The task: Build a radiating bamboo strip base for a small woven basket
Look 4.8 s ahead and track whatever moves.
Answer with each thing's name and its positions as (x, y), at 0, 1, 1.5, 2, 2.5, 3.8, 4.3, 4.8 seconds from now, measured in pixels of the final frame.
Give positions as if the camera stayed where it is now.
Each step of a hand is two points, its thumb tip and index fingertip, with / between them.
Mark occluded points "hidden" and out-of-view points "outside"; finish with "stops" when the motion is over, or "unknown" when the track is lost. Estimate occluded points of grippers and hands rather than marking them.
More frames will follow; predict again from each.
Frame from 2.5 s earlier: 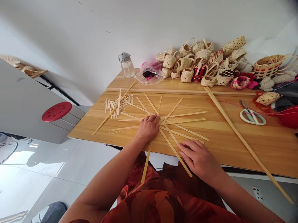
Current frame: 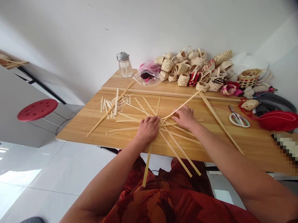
right hand: (173, 116)/(173, 115) (171, 112)/(167, 109) (170, 116)/(166, 115) (176, 125)/(173, 125) (176, 124)/(173, 124) (174, 123)/(172, 122) stops

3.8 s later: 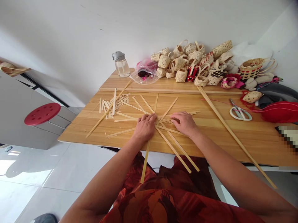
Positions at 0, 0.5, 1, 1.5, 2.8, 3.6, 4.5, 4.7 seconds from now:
left hand: (154, 122)/(157, 117) (154, 122)/(158, 116) (154, 122)/(157, 116) (155, 122)/(157, 116) (142, 126)/(147, 123) (142, 128)/(148, 124) stops
right hand: (172, 119)/(169, 119) (172, 119)/(170, 118) (171, 120)/(168, 118) (160, 121)/(160, 121) (162, 127)/(161, 122) (165, 120)/(159, 121) (164, 124)/(159, 121) (164, 124)/(159, 121)

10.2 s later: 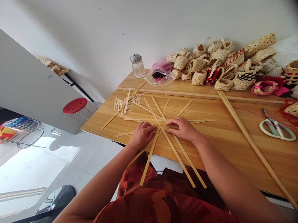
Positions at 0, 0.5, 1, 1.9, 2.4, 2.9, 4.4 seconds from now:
left hand: (155, 131)/(157, 127) (155, 131)/(157, 127) (155, 131)/(157, 127) (155, 131)/(157, 127) (155, 131)/(157, 127) (155, 133)/(161, 131) (158, 137)/(160, 133)
right hand: (168, 130)/(167, 126) (168, 130)/(167, 126) (168, 130)/(167, 125) (170, 129)/(167, 126) (170, 129)/(167, 126) (171, 129)/(167, 126) (167, 127)/(164, 120)

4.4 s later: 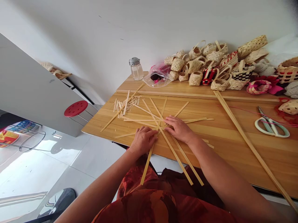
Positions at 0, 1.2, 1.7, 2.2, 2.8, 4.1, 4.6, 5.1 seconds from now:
left hand: (156, 137)/(158, 133) (156, 137)/(158, 129) (156, 136)/(158, 130) (157, 137)/(159, 130) (156, 136)/(158, 130) (168, 144)/(170, 143) (160, 141)/(167, 139) (155, 153)/(162, 149)

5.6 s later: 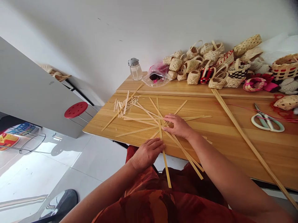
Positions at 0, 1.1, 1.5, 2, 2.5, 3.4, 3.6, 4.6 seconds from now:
left hand: (159, 151)/(165, 146) (163, 148)/(164, 138) (162, 147)/(163, 137) (162, 147)/(163, 138) (161, 148)/(164, 138) (160, 148)/(160, 138) (160, 153)/(159, 139) (156, 152)/(158, 140)
right hand: (163, 128)/(162, 119) (163, 129)/(162, 119) (163, 128)/(162, 119) (164, 129)/(162, 119) (165, 122)/(161, 119) (164, 129)/(162, 119) (164, 129)/(161, 119) (166, 121)/(163, 121)

